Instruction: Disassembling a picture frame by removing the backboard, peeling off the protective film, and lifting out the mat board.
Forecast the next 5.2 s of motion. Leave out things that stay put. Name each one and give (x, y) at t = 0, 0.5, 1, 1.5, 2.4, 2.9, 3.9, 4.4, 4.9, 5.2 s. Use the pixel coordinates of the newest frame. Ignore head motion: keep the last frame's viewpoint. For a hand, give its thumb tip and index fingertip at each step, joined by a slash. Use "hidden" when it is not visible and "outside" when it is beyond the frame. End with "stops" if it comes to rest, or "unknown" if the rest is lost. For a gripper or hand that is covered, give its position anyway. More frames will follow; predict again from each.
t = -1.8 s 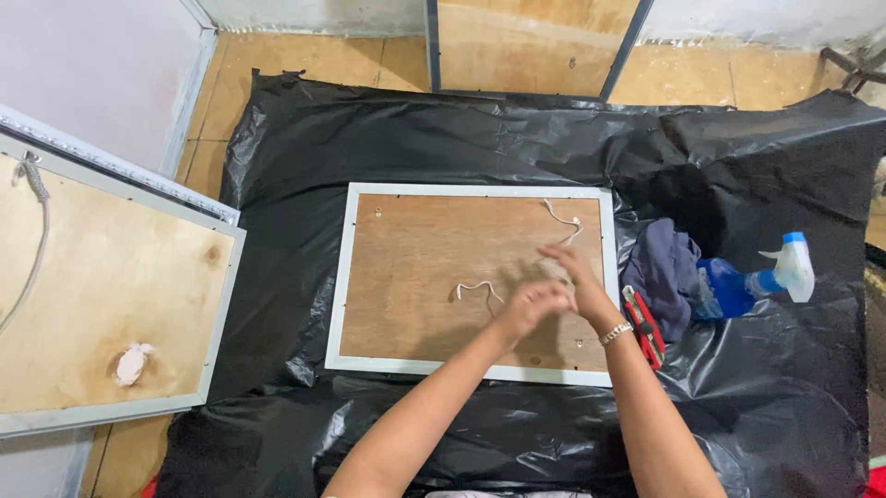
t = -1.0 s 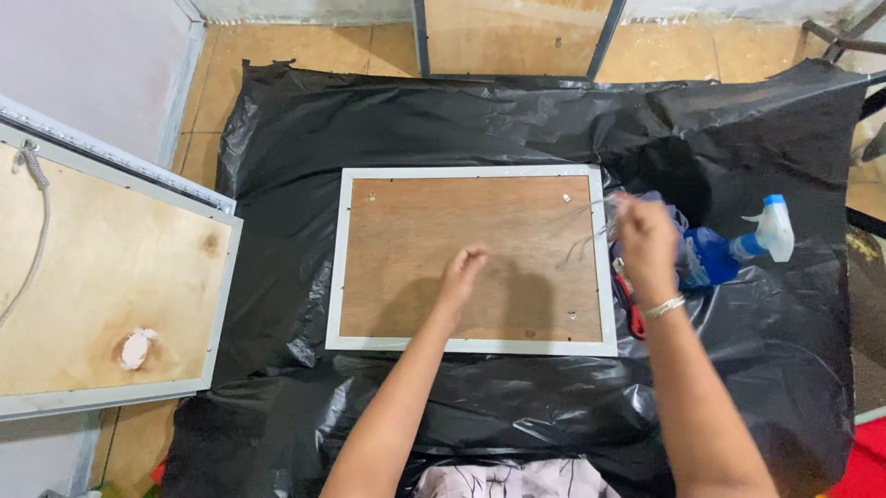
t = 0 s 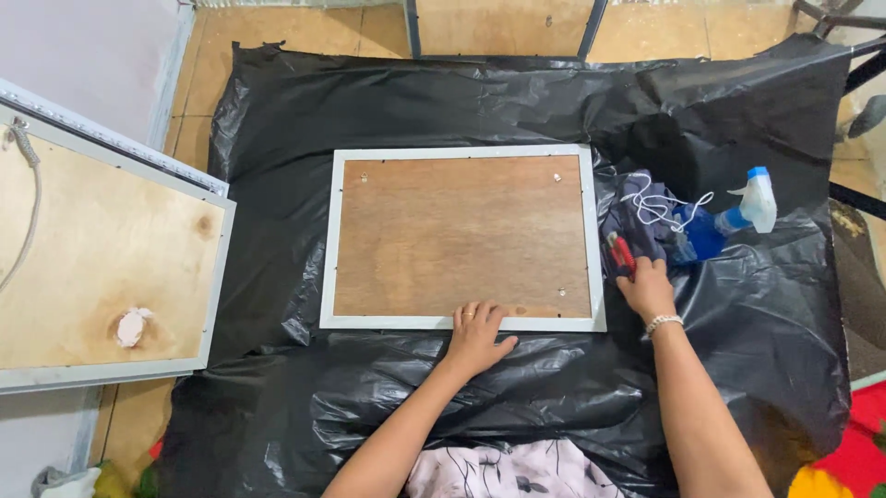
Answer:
red utility knife: (624, 260) (625, 278) (603, 280) (586, 296) (575, 300) (572, 312) (558, 264) stops
left hand: (514, 341)/(505, 313) (526, 352)/(527, 336) (543, 323)/(544, 302) (540, 327)/(549, 311) (543, 327)/(552, 308) (541, 326)/(548, 310) (551, 328)/(551, 308) (552, 323)/(555, 309) (539, 321)/(531, 293) (388, 253)/(382, 247)
right hand: (617, 278)/(636, 265) (628, 265)/(622, 272) (603, 266)/(595, 270) (586, 298)/(593, 297) (585, 312)/(580, 297) (588, 329)/(581, 316) (557, 275)/(560, 266) (558, 271)/(558, 264) stops

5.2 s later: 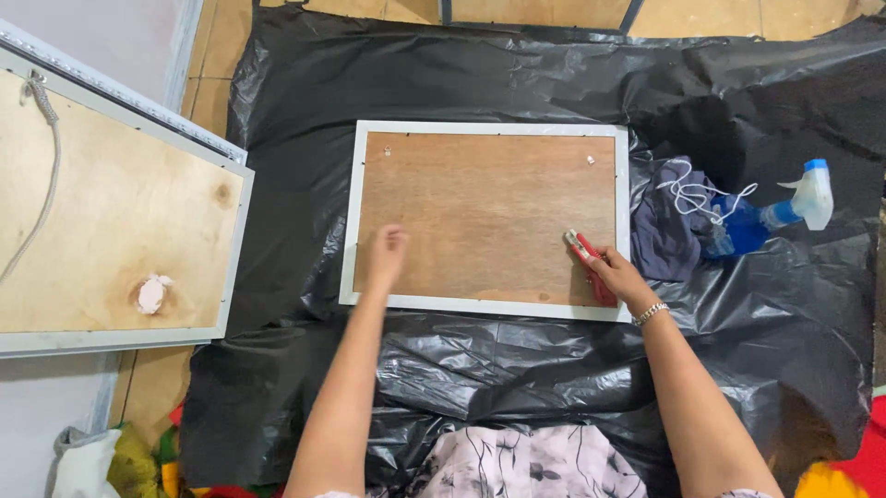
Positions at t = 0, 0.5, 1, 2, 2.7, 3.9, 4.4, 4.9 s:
red utility knife: (590, 263) (627, 264) (635, 262) (606, 253) (607, 246) (422, 160) (420, 154) (414, 145)
left hand: (407, 234)/(401, 228) (379, 278)/(348, 269) (382, 284)/(347, 265) (385, 289)/(389, 282) (389, 280)/(393, 282) (430, 265)/(416, 211) stops
right hand: (584, 258)/(586, 253) (629, 252)/(633, 247) (634, 259)/(644, 250) (603, 257)/(612, 245) (605, 252)/(614, 240) (425, 176)/(425, 151) (420, 170)/(422, 146) (431, 156)/(432, 148)

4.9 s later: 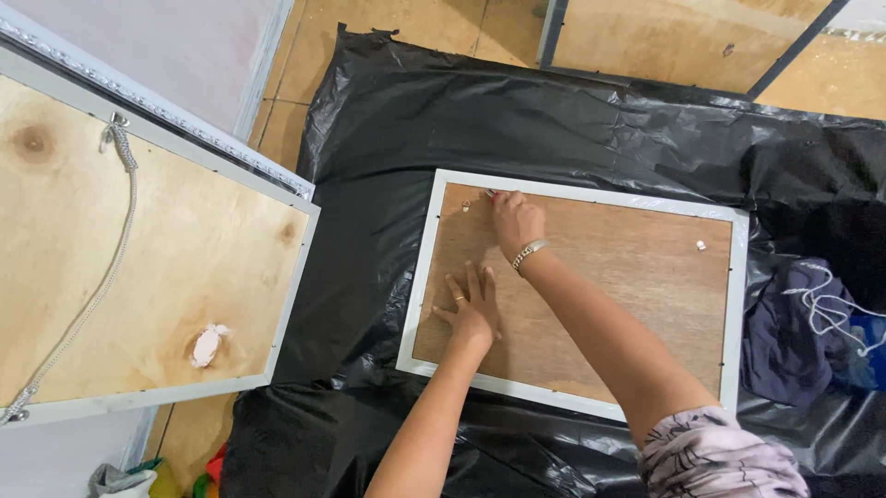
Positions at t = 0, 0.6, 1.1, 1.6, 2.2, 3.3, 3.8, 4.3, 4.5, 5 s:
red utility knife: (494, 196) (508, 188) (612, 222) (754, 360) (804, 387) stops
left hand: (496, 337)/(486, 272) (492, 339)/(487, 271) (490, 338)/(481, 270) (479, 333)/(464, 277) (430, 328)/(423, 317) (430, 332)/(425, 313) (470, 330)/(466, 327) (611, 399)/(615, 395) (622, 411)/(628, 406) (549, 395)/(555, 372)
right hand: (509, 207)/(510, 197) (522, 184)/(530, 181) (614, 242)/(613, 213) (730, 363)/(758, 351) (732, 390)/(725, 375) (711, 389)/(703, 389) (714, 373)/(717, 370) (688, 388)/(687, 372) (680, 405)/(680, 393) (676, 425)/(686, 402)

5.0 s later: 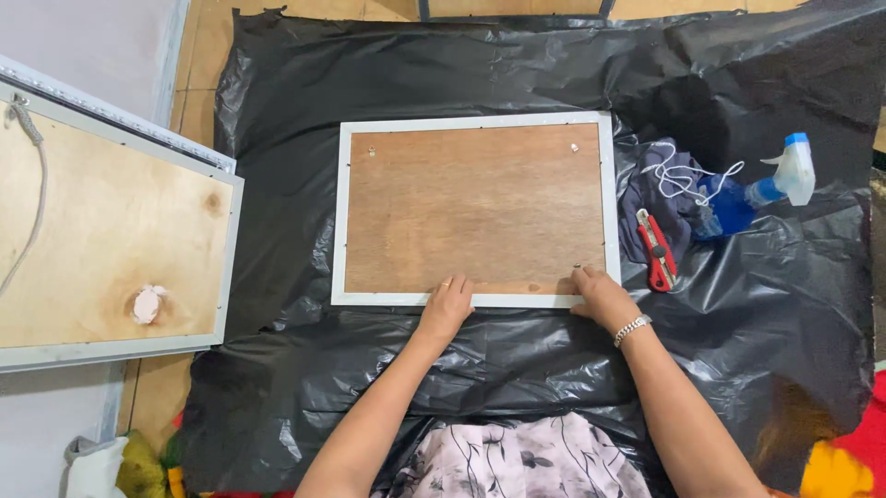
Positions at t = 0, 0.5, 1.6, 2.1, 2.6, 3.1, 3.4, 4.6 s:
brown plywood backboard: (475, 209) (475, 209) (475, 209) (467, 207) (478, 206) (475, 195) (480, 190) (307, 120)
left hand: (469, 311)/(468, 288) (473, 308)/(475, 291) (574, 271)/(569, 262) (575, 264)/(569, 261) (590, 258)/(581, 254) (464, 194)/(456, 183) (309, 225)/(303, 232) (310, 222)/(299, 216)
right hand: (575, 311)/(579, 288) (575, 310)/(570, 284) (605, 255)/(613, 250) (597, 254)/(609, 248) (632, 234)/(623, 253) (629, 226)/(612, 224) (647, 215)/(629, 214) (605, 243)/(595, 242)

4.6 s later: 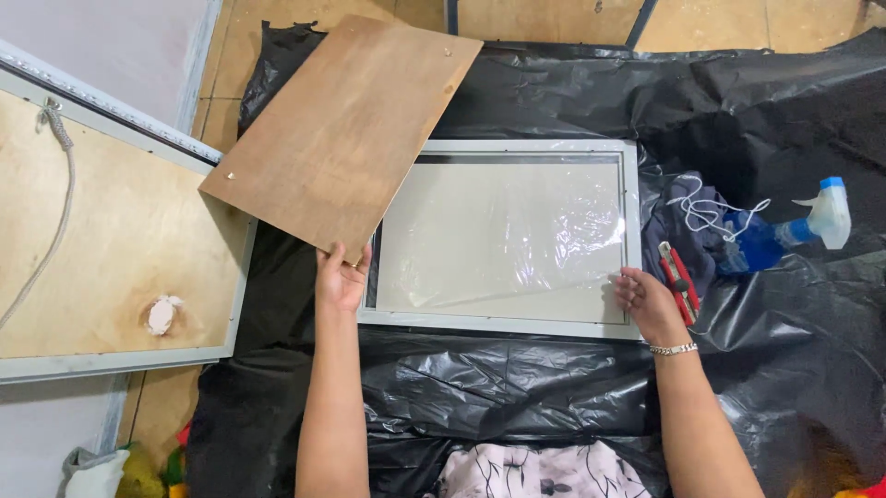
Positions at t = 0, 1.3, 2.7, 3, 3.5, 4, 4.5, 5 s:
brown plywood backboard: (342, 136) (244, 138) (214, 140) (215, 138) stops
clear plastic film: (509, 232) (509, 232) (509, 232) (509, 232) (509, 232) (507, 222) (502, 209) (496, 106)
left hand: (339, 237)/(328, 230) (301, 263)/(282, 265) (291, 263)/(273, 266) (294, 264)/(279, 268) (422, 291)/(406, 264) (414, 278)/(409, 279) (408, 244)/(382, 208) (466, 290)/(468, 261)
right hand: (634, 270)/(622, 268) (626, 274)/(620, 272) (626, 278)/(619, 274) (625, 279)/(619, 276) (611, 291)/(622, 269) (619, 279)/(627, 277) (538, 247)/(540, 242) (566, 44)/(569, 28)

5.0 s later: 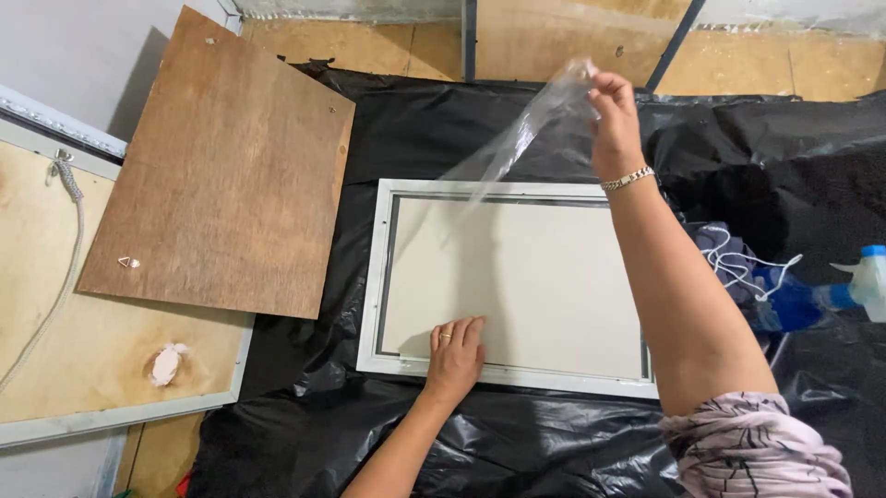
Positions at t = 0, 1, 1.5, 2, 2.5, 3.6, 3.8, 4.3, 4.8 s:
clear plastic film: (512, 149) (532, 129) stops
cream mat board: (512, 285) (512, 285) (512, 285) (512, 285) (512, 285) (527, 278) (532, 279) (515, 279) (518, 284)
gray-blue cloth: (720, 263) (720, 263) (704, 266) (710, 254) (730, 244) (723, 261) stops
left hand: (479, 348)/(481, 318) (476, 348)/(476, 323) (470, 353)/(471, 326) (464, 358)/(461, 336) (425, 341)/(415, 326) (400, 321)/(395, 316) (391, 319)/(383, 307) (382, 323)/(371, 305) (391, 321)/(385, 303)
right hand: (593, 97)/(597, 80) (541, 218)/(547, 186) (706, 297)/(713, 294) (726, 269)/(729, 267) (745, 273)/(785, 256) (646, 334)/(652, 324) (664, 333)/(681, 312) (652, 337)/(663, 318) (640, 339)/(650, 318)

